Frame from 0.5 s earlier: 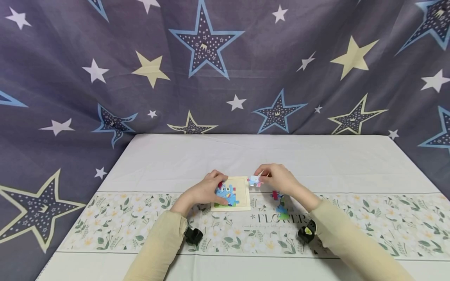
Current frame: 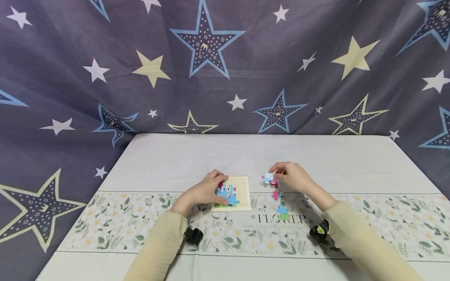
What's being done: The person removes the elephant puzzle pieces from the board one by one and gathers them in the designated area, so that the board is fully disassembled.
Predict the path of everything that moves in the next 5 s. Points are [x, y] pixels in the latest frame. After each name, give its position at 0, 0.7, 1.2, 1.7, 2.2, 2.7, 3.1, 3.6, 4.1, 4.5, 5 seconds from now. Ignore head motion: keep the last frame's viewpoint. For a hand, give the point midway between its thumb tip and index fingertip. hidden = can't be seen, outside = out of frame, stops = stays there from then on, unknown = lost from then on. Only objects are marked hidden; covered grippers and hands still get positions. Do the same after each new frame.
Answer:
light blue and pink puzzle piece: [269, 178] [281, 177] [289, 177] [290, 178] stops
right hand: [266, 174] [280, 172] [286, 173] [287, 173] [287, 175] [287, 175] [286, 175] [287, 176] [282, 174] [263, 173] [239, 178]

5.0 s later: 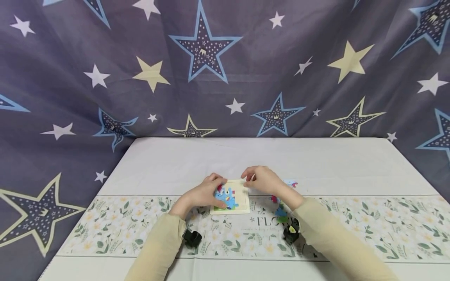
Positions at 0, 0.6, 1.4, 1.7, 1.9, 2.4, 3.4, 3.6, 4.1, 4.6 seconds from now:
blue elephant eye puzzle piece: [229, 193] [229, 193] [228, 193] [228, 193] [228, 192] [228, 192] [228, 191] [231, 191] [247, 189] [261, 187]
right hand: [238, 181] [227, 189] [226, 193] [226, 193] [226, 193] [226, 192] [227, 187] [229, 187] [242, 184] [256, 182]

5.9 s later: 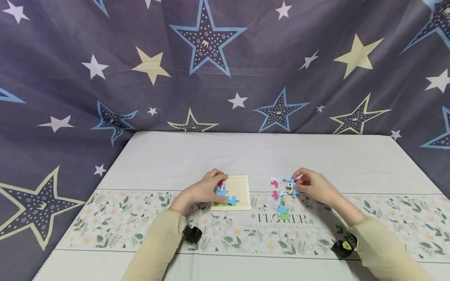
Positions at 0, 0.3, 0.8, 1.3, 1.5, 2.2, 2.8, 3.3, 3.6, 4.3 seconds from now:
right hand: [288, 183] [290, 185] [291, 187] [291, 189] [291, 190] [285, 184] [252, 185] [231, 193] [228, 197] [227, 200]

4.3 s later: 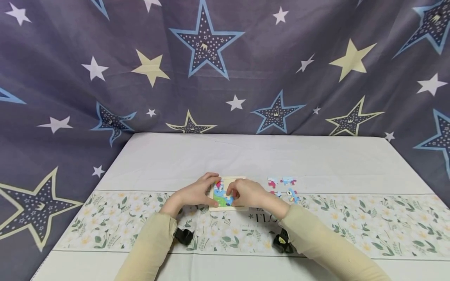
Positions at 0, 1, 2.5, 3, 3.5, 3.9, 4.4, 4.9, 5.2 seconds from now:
blue and green puzzle piece: [229, 201] [228, 200] [245, 197] [263, 196] [282, 204] [295, 208] [298, 211] stops
right hand: [226, 201] [225, 201] [240, 191] [258, 191] [277, 197] [288, 201] [292, 205] stops

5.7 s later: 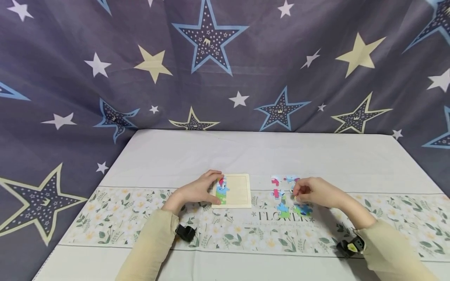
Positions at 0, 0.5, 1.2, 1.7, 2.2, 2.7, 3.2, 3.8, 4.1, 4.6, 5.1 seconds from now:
right hand: [290, 197] [268, 187] [240, 179] [222, 181] [218, 181] [217, 180] [217, 180] [217, 179] stops

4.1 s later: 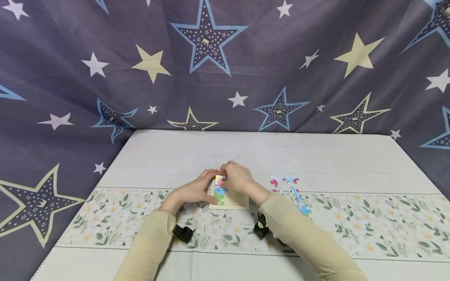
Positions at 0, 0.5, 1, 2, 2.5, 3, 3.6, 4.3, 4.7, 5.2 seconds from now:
yellow and pink puzzle piece: [219, 180] [220, 180] [220, 181] [241, 172] [258, 168] [275, 167] [292, 170] [303, 174] [305, 177] [306, 178]
right hand: [216, 180] [218, 178] [217, 177] [239, 167] [255, 165] [272, 162] [289, 165] [300, 169] [301, 172] [302, 173]

